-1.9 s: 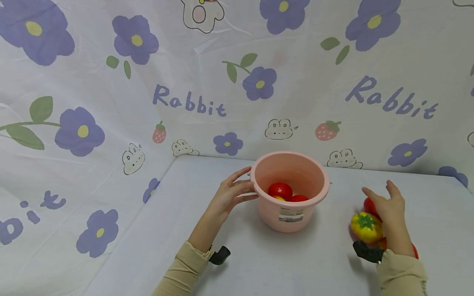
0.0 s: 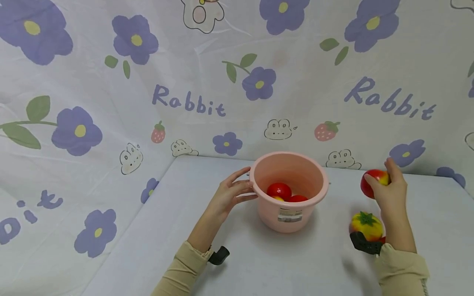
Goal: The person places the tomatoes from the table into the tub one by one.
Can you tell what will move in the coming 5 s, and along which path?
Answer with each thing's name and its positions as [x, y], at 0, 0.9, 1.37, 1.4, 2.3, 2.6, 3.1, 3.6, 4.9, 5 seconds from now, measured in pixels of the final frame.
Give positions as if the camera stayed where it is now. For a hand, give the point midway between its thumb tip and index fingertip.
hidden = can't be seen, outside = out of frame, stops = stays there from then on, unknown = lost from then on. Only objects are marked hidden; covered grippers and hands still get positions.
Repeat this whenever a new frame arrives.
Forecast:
red and yellow tomato: [376, 183] [350, 150] [329, 140] [328, 140] [293, 139] [284, 141] [274, 147] [271, 184] stops
right hand: [371, 164] [346, 133] [325, 125] [324, 125] [288, 124] [281, 126] [273, 127] [273, 130] [312, 148] [316, 149]

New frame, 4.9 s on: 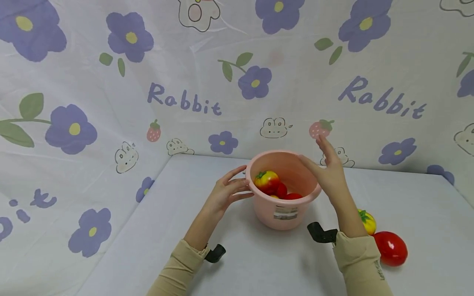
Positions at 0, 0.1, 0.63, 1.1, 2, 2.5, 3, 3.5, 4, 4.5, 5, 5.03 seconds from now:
yellow-topped tomato with green stem: [364, 224] [364, 224] [364, 224] [364, 224] [364, 224] [358, 223] [348, 219] [345, 210] [349, 196] [348, 182] [336, 167] [335, 166]
right hand: [308, 146] [311, 147] [333, 155] unknown

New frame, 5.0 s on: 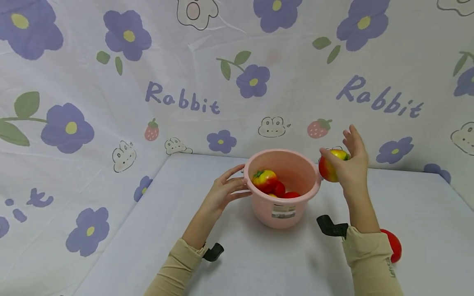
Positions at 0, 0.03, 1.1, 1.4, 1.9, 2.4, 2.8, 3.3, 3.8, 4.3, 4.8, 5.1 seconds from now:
yellow-topped tomato with green stem: [334, 165] [332, 165] [295, 153] [286, 153] [285, 194] stops
right hand: [332, 138] [331, 137] [291, 126] [281, 126] [279, 127] [284, 133] [293, 141] [311, 153] [333, 165] [355, 183] [373, 196] unknown

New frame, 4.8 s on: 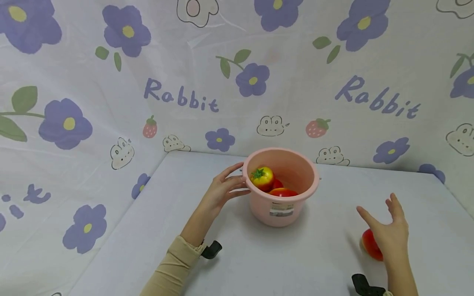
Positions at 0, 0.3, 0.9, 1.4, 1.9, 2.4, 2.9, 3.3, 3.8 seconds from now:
red tomato: [378, 244] [378, 244] [381, 245] [374, 239] [368, 218] [361, 193] [349, 174] [338, 161] [318, 152]

